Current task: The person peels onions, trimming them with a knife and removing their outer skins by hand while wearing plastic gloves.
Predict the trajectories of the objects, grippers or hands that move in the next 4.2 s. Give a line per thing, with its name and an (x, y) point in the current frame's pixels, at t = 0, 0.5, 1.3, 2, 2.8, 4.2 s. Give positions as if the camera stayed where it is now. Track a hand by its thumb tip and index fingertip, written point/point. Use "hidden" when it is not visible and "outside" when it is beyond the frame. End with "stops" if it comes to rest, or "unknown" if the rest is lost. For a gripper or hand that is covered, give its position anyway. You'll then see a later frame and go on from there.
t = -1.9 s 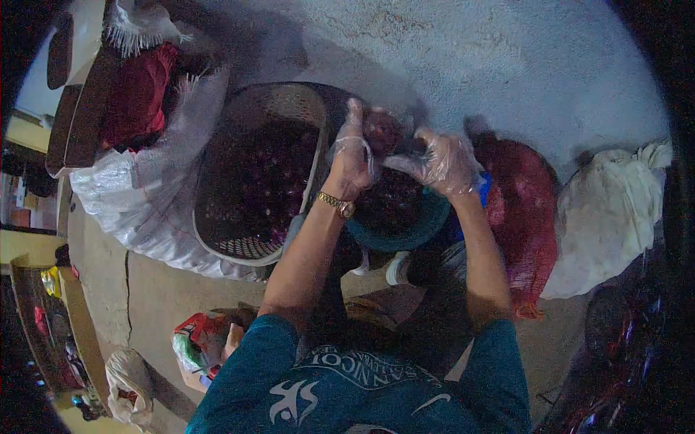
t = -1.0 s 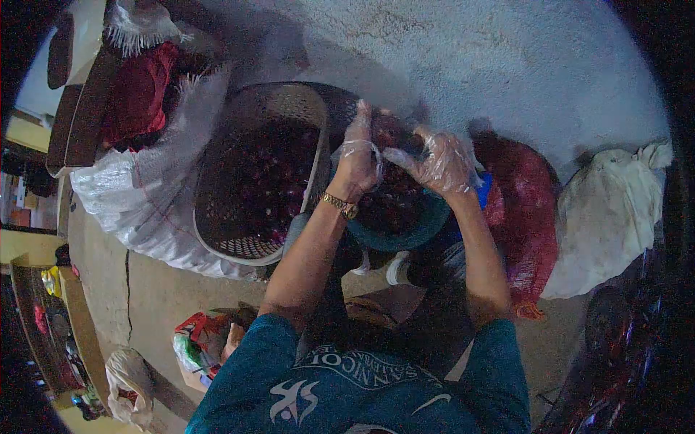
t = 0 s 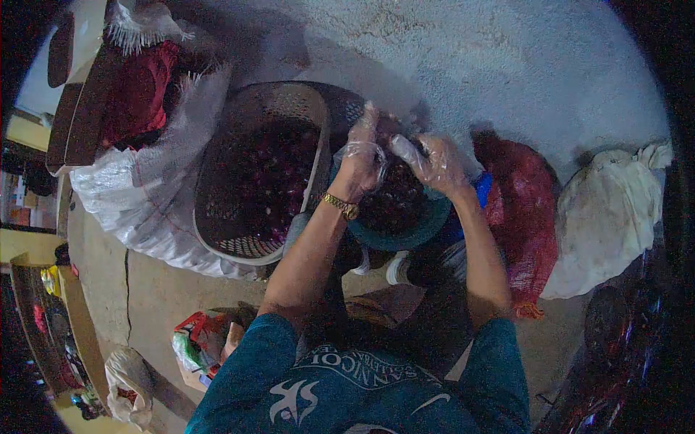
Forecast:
red onion: (389, 133) (379, 132) (390, 138) (384, 139) (385, 140) (374, 132)
small knife: (414, 144) (412, 149) (415, 145) (413, 160) (409, 145) (420, 140)
left hand: (369, 104)/(393, 118) (362, 98)/(388, 110) (375, 106)/(400, 124) (362, 103)/(389, 120) (362, 108)/(385, 124) (348, 101)/(371, 111)
right hand: (400, 154)/(413, 146) (392, 166)/(415, 151) (390, 167)/(412, 137) (391, 179)/(418, 162) (391, 161)/(414, 141) (391, 158)/(422, 134)

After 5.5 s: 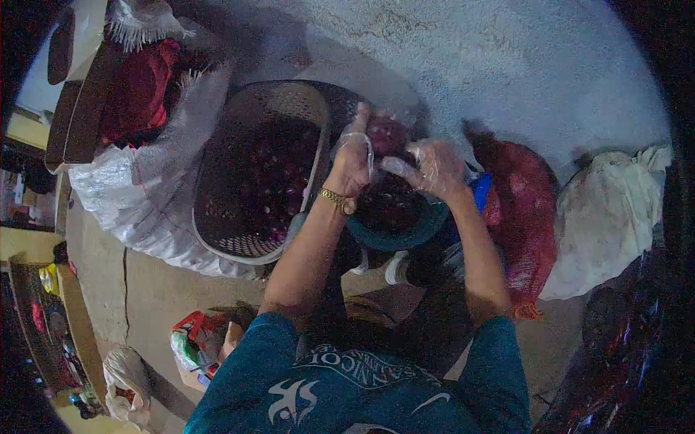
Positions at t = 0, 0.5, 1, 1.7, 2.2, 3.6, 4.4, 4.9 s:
red onion: (387, 136) (385, 135) (393, 138) (392, 139) (392, 138) (392, 139) (369, 128) (373, 129)
small knife: (408, 157) (416, 140) (416, 146) (417, 143) (415, 147) (416, 150) (420, 146) (423, 144)
left hand: (360, 104)/(385, 117) (360, 105)/(387, 116) (373, 112)/(399, 123) (374, 111)/(402, 123) (372, 109)/(397, 123) (369, 110)/(396, 121) (356, 114)/(375, 116) (344, 107)/(367, 111)
right hand: (387, 165)/(413, 162) (393, 164)/(419, 135) (392, 164)/(409, 137) (394, 163)/(415, 132) (395, 159)/(413, 142) (394, 159)/(415, 154) (409, 152)/(430, 156) (399, 167)/(427, 149)

